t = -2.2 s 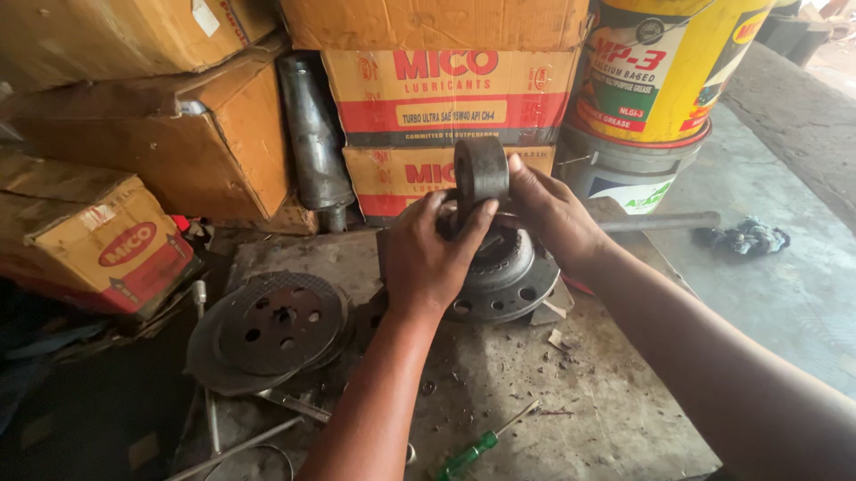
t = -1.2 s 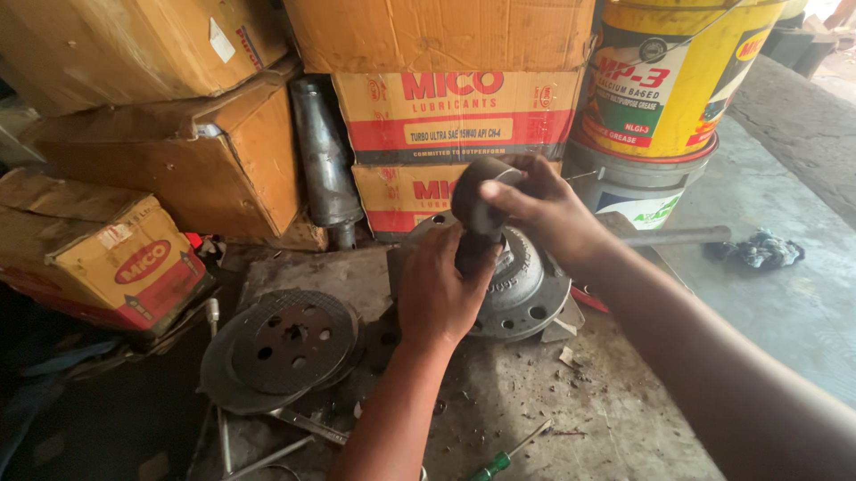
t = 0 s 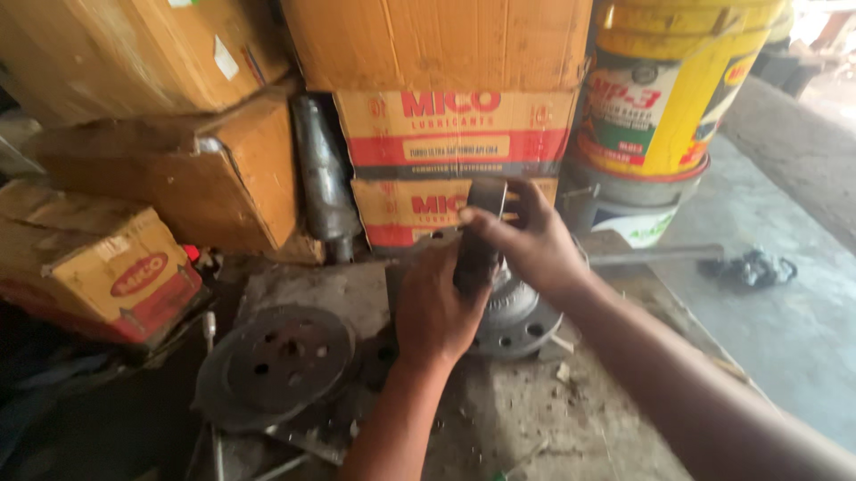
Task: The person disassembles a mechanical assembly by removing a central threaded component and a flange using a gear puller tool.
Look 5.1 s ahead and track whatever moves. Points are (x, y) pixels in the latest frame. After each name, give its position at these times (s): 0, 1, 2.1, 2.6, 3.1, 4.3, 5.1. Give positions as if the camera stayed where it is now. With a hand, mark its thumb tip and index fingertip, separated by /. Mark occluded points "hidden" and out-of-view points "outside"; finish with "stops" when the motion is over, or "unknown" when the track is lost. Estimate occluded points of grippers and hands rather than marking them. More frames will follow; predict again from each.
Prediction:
gear puller with eye screw and round flange: (490, 291) (490, 292) (479, 291) (475, 286) (481, 294) (468, 277) (470, 274)
left hand: (493, 262)/(479, 247) (495, 253)/(477, 247) (443, 340)/(388, 278) (435, 304)/(416, 280) (438, 320)/(415, 299) (436, 314)/(412, 300) (428, 326)/(413, 337)
right hand: (470, 216)/(491, 184) (475, 218)/(497, 196) (523, 240)/(542, 221) (545, 251)/(528, 246) (565, 232)/(541, 236) (490, 300)/(468, 257) (474, 283)/(463, 260)

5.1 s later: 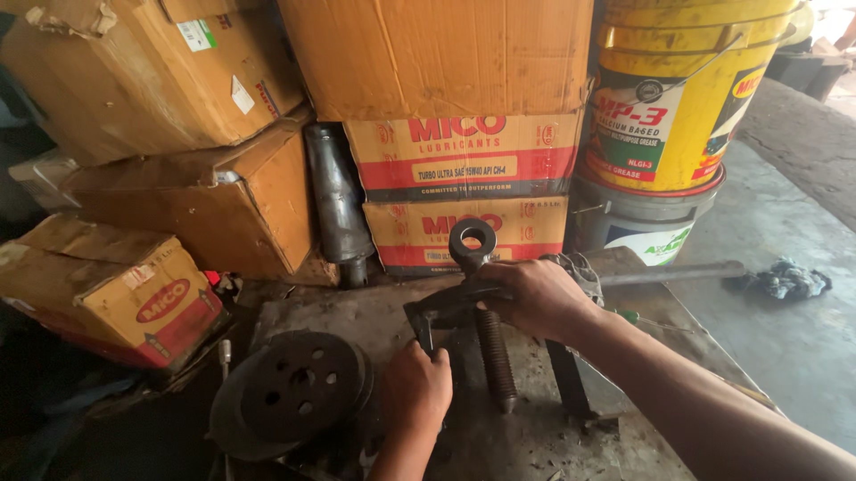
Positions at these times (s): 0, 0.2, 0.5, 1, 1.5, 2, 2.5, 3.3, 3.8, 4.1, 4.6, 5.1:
green-handled screwdriver: outside outside outside outside (489, 353) (535, 321) (527, 310) (518, 306) (510, 309) (504, 327) (495, 328) (507, 318)
left hand: (439, 349)/(425, 359) (440, 350)/(423, 359) (447, 354)/(426, 365) (444, 316)/(409, 338) (487, 302)/(471, 318) (485, 323)/(477, 332) (490, 314)/(478, 307) (480, 313)/(479, 309) (483, 328)/(481, 328) (472, 323)/(476, 329) (476, 328)/(481, 327) (481, 329)/(483, 323)
right hand: (483, 306)/(471, 283) (484, 304)/(474, 283) (489, 308)/(475, 276) outside/(462, 457) (511, 349)/(490, 312) (518, 327)/(532, 306) (506, 305)/(509, 297) (502, 311)/(503, 294) (500, 312)/(498, 292) (498, 336)/(492, 313) (490, 339)/(489, 313) (498, 321)/(488, 295)

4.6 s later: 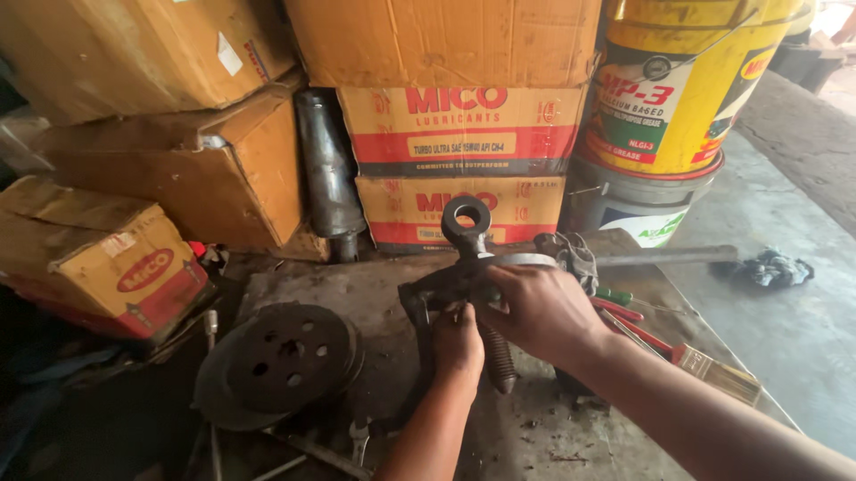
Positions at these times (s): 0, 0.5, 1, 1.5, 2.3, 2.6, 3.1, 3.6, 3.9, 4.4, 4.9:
green-handled screwdriver: (492, 297) (505, 285) (488, 296) (516, 278) (507, 283) (505, 284) (501, 303) (495, 300) (491, 306) (479, 295) (501, 291)
left hand: (467, 303)/(472, 302) (473, 303)/(474, 298) (482, 304)/(483, 303) (494, 309)/(484, 306) (503, 316)/(489, 314) (500, 318)/(484, 315) (506, 321)/(486, 313) (492, 310)/(473, 297) (485, 308)/(477, 301) (501, 318)/(479, 304) (505, 328)/(487, 320)
right hand: (484, 311)/(482, 286) (492, 294)/(482, 268) (471, 307)/(471, 281) (501, 293)/(498, 271) (493, 295)/(489, 276) (496, 295)/(493, 280) (485, 310)/(476, 284) (483, 309)/(478, 287) (476, 314)/(469, 294) (459, 307)/(461, 288) (479, 301)/(481, 279)

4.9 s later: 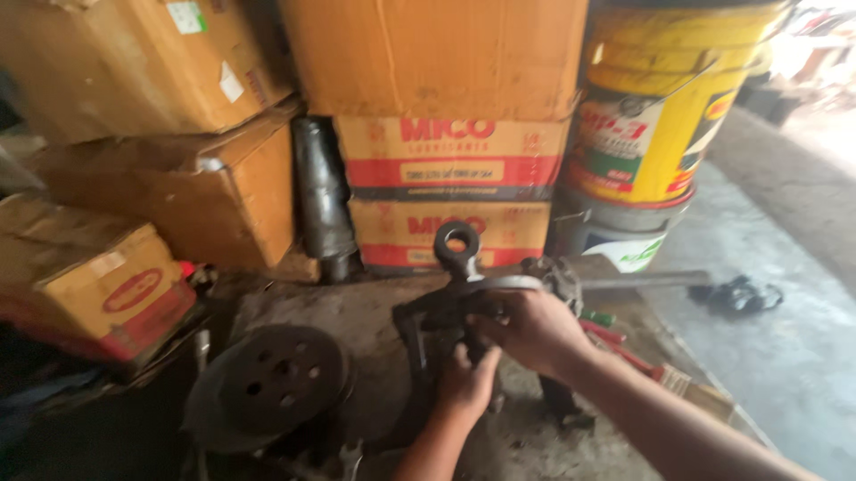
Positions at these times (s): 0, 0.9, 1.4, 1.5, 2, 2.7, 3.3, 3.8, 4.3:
green-handled screwdriver: (495, 313) (522, 290) (510, 347) (531, 376) (557, 427) stops
left hand: (497, 349)/(479, 341) (463, 317)/(470, 332) (475, 312)/(462, 321) (474, 311)/(462, 317) (482, 316)/(469, 321) (474, 296)/(477, 301) (478, 299)/(477, 309) (481, 295)/(474, 302) (467, 311)/(457, 307)
right hand: (473, 322)/(475, 301) (504, 301)/(499, 302) (510, 365)/(491, 336) (534, 402)/(517, 399) (496, 478)/(479, 442) (483, 428)/(460, 415) (490, 422)/(477, 405) (504, 380)/(470, 351) (510, 338)/(499, 324)

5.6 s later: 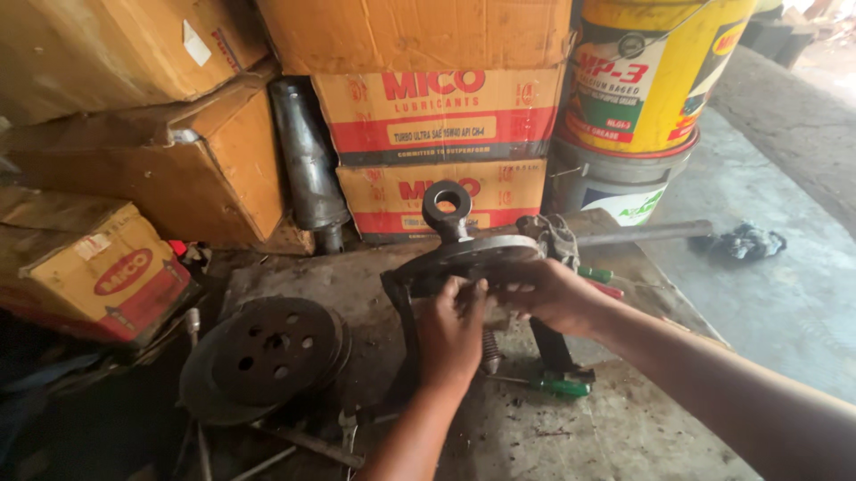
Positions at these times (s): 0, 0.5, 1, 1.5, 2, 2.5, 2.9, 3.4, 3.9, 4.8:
pale scrap of sandpaper: (490, 297) (490, 319) (479, 293) (487, 307) (480, 292) (530, 382) (541, 410) stops
left hand: (481, 286)/(475, 295) (475, 278)/(478, 289) (482, 285)/(484, 292) (490, 297)/(492, 310) (480, 282)/(483, 292) (474, 285)/(480, 298) (470, 294)/(482, 305) (471, 282)/(472, 293) (460, 285)/(464, 293) (455, 286)/(468, 291)
right hand: (504, 298)/(484, 273) (485, 303)/(485, 288) (502, 306)/(500, 288) (513, 324)/(503, 309) (497, 325)/(491, 320) (525, 403)/(529, 389) (494, 308)/(482, 282) (494, 296)/(493, 297) (483, 314)/(476, 295) (493, 351)/(472, 332)

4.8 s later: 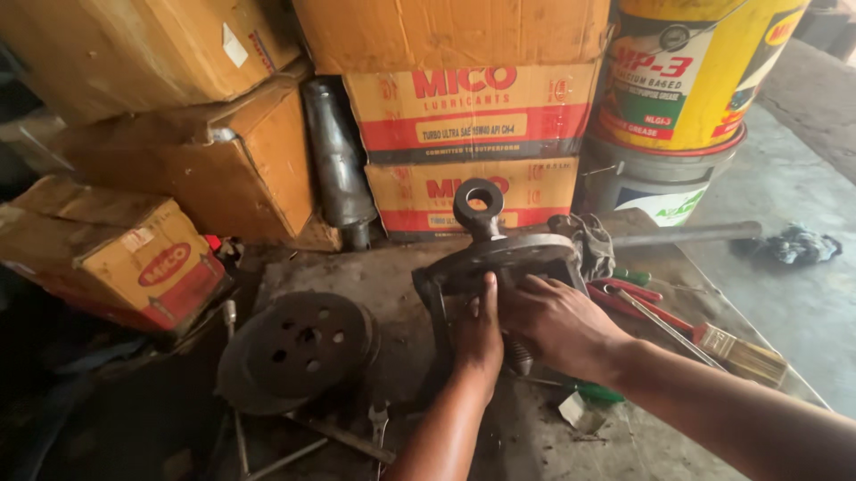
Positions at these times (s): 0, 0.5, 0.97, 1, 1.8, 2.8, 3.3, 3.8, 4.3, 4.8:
gear puller with eye screw and round flange: (492, 261) (493, 253) (494, 252) (493, 252) (494, 249) (494, 248) (488, 242) (491, 249) stops
left hand: (487, 276)/(499, 281) (486, 270)/(488, 276) (491, 270)/(498, 282) (491, 270)/(496, 282) (490, 268)/(495, 268) (499, 284)/(497, 279) (501, 278)/(492, 265) (494, 283)/(499, 281) (491, 274)/(491, 273) (487, 273)/(482, 276)
right hand: (526, 342)/(504, 322) (527, 310)/(513, 299) (508, 319)/(492, 300) (507, 321)/(490, 300) (511, 309)/(501, 292) (508, 291)/(520, 279) (507, 275)/(518, 266) (510, 282)/(513, 268) (508, 282)/(518, 277) (514, 287)/(521, 277)

